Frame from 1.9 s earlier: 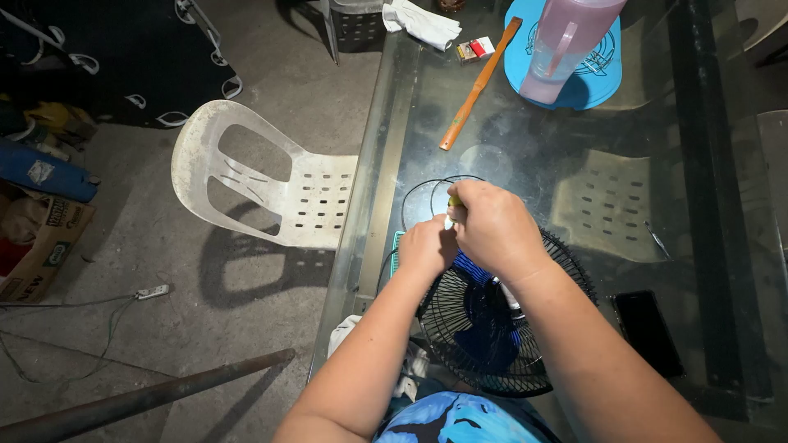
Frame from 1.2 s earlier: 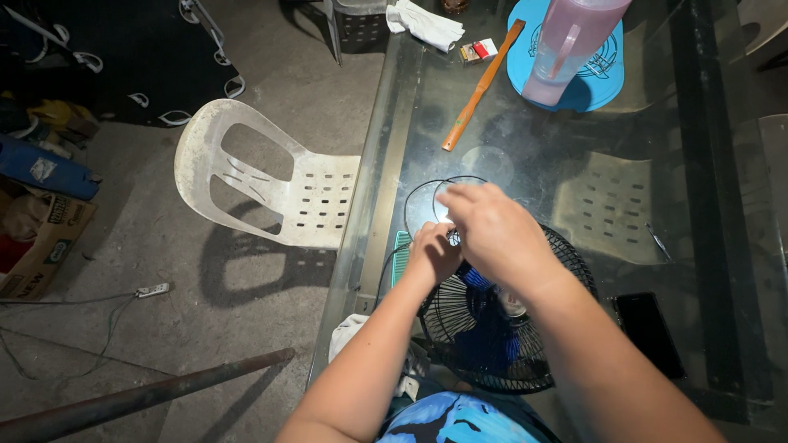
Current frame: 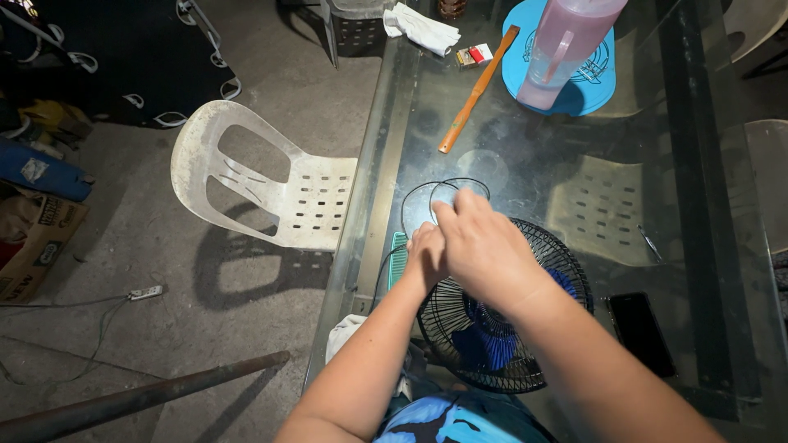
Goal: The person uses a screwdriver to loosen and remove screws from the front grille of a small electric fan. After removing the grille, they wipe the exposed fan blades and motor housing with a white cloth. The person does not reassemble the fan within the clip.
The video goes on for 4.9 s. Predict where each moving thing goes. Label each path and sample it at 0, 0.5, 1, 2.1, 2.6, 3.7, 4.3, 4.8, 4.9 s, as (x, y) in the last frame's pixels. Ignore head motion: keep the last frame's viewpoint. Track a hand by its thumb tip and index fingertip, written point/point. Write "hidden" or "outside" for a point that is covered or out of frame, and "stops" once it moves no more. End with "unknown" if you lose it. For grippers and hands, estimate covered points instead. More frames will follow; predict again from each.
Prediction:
small black electric fan with blue blades: (505, 305) (500, 308) (496, 312) (496, 332) (509, 354) (483, 313) (492, 336) (490, 347) (488, 332)
yellow and black screwdriver: hidden hidden hidden (498, 250) (580, 357) outside (592, 434) (578, 379) (565, 366)
left hand: (465, 244)/(456, 233) (466, 243)/(452, 228) (464, 242)/(459, 229) (467, 249)/(446, 221) (449, 289)/(431, 248) (466, 343)/(463, 332) (485, 357)/(486, 348) (512, 286)/(522, 282) (504, 281)/(514, 279)
right hand: (447, 240)/(440, 210) (448, 237)/(439, 216) (454, 228)/(452, 213) (511, 261)/(515, 247) (602, 382)/(607, 372) outside outside (589, 391)/(596, 385) (574, 375)/(583, 369)

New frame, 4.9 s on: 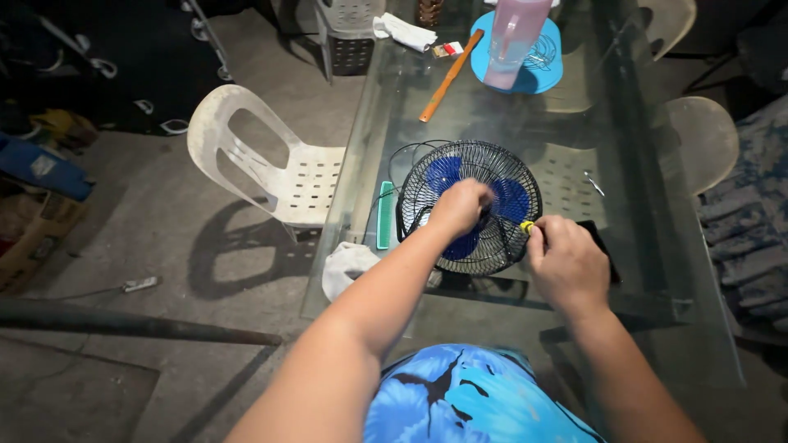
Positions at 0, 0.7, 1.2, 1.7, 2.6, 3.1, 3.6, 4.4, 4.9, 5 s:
small black electric fan with blue blades: (469, 207) (466, 190) (469, 196) (467, 186) (464, 190) (470, 189) (465, 187) (438, 199) (434, 208) (434, 208)
yellow and black screwdriver: (527, 226) (518, 236) (521, 243) (527, 227) (519, 237) (519, 237) (543, 217) (534, 200) stops
left hand: (482, 200)/(490, 199) (486, 211)/(492, 212) (487, 211)/(494, 212) (471, 208)/(479, 208) (478, 212)/(480, 210) (478, 213)/(482, 210) (470, 191)/(480, 188) (489, 164)/(491, 158) (490, 189)/(497, 183) (488, 190)/(495, 183)
right hand: (533, 230)/(540, 227) (518, 244)/(530, 243) (526, 244)/(537, 244) (535, 234)/(544, 230) (525, 243)/(534, 242) (521, 246)/(531, 244) (549, 224)/(558, 219) (541, 212)/(548, 205) stops

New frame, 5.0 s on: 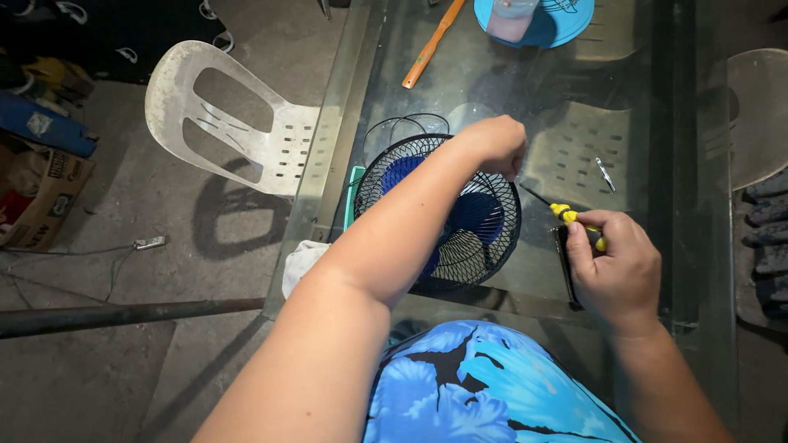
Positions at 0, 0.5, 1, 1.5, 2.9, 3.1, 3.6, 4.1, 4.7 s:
yellow and black screwdriver: (565, 213) (566, 213) (562, 215) (552, 213) (537, 207) (542, 207) (546, 206) stops
right hand: (573, 224)/(584, 221) (573, 223)/(585, 223) (570, 223)/(582, 225) (562, 226)/(574, 220) (542, 221)/(552, 217) (548, 222)/(559, 217) (557, 218)/(568, 219) (561, 223)/(570, 221) (561, 226)/(572, 225)

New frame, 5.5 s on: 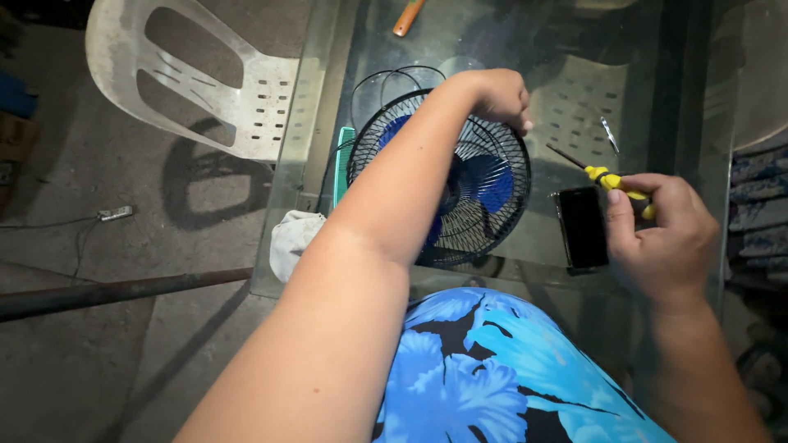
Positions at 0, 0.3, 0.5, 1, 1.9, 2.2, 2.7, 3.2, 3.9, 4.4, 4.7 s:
small black electric fan with blue blades: (440, 177) (439, 177) (445, 168) (452, 171) (441, 176) (441, 180) (437, 174) (449, 175) (451, 170) (453, 183) (455, 185)
yellow and black screwdriver: (603, 178) (595, 202) (588, 215) (551, 247) (560, 253) (534, 249) (522, 241) (535, 246) (625, 247) (632, 175) (642, 143)
left hand: (526, 131)/(522, 127) (518, 107)/(512, 101) (502, 128)/(502, 99) (498, 126)/(496, 98) (479, 254)/(474, 241) (478, 233)/(476, 219) (472, 243)/(470, 232) (536, 295)/(548, 295) (536, 118)/(548, 111) (529, 128)/(541, 125) (531, 134)/(541, 129)
right hand: (617, 193)/(630, 194) (603, 207)/(614, 208) (591, 219)/(600, 212) (556, 252)/(559, 248) (570, 263)/(572, 255) (538, 254)/(533, 236) (519, 245)/(519, 232) (533, 254)/(533, 237) (626, 253)/(638, 247) (633, 190)/(650, 172) (643, 145)/(660, 138)

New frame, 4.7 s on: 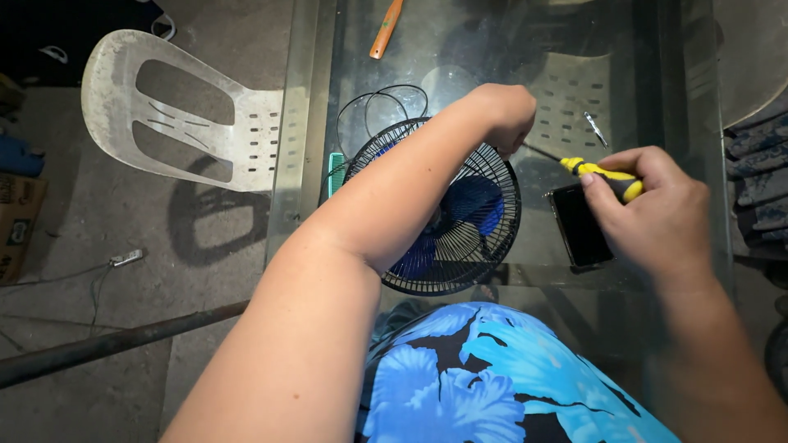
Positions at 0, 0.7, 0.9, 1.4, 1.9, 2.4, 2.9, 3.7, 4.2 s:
small black electric fan with blue blades: (435, 207) (429, 202) (429, 202) (436, 230) (431, 239) (424, 240) (419, 238) (434, 208) (442, 196)
yellow and black screwdriver: (589, 170) (585, 173) (576, 171) (547, 190) (575, 223) (540, 235) (526, 233) (529, 215) (531, 220)
tiny metal screw: hidden (541, 163) (538, 161) (517, 183) hidden hidden hidden hidden hidden
left hand: (498, 155)/(508, 149) (537, 161)/(559, 124) (520, 157)/(550, 129) (506, 176)/(520, 174) (501, 179)/(512, 178) (501, 179)/(516, 174) (494, 183)/(505, 171) (491, 155)/(485, 146) (490, 157)/(494, 142)
right hand: (589, 173)/(606, 162) (552, 168)/(558, 159) (540, 167)/(547, 164) (518, 190)/(523, 192) (549, 218)/(551, 219) (521, 235)/(524, 232) (509, 234)/(511, 229) (512, 216)/(510, 205) (514, 220)/(515, 215)

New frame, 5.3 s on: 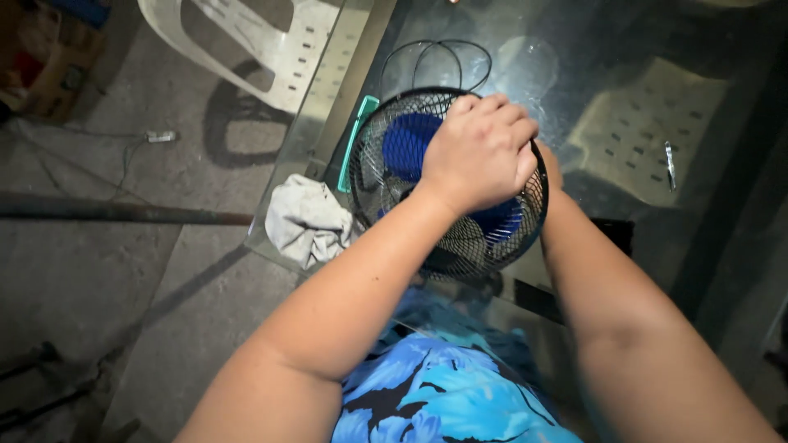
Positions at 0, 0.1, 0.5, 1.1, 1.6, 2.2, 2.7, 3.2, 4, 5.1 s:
small black electric fan with blue blades: (448, 182) (450, 183) (458, 194) (459, 195) (453, 199) (471, 212) (474, 218) (476, 220) (477, 220) (472, 239)
yellow and black screwdriver: hidden hidden hidden hidden (607, 186) (613, 244) (616, 233) (627, 226) (619, 242) (625, 248)
left hand: (529, 149)/(525, 133) (534, 150)/(530, 134) (546, 160)/(543, 143) (547, 161)/(540, 152) (542, 155)/(545, 145) (570, 189)/(575, 198) (575, 197)/(578, 197) (576, 203)/(578, 192) (576, 199)/(583, 199) (568, 211)/(576, 212)
right hand: (494, 147)/(497, 132) (496, 150)/(499, 131) (525, 158)/(530, 160) (506, 154)/(509, 155) (576, 182)/(586, 179) (573, 225)/(585, 219) (577, 214)/(588, 216) (578, 215)/(591, 213) (585, 218)/(593, 222) (582, 233)/(598, 244)

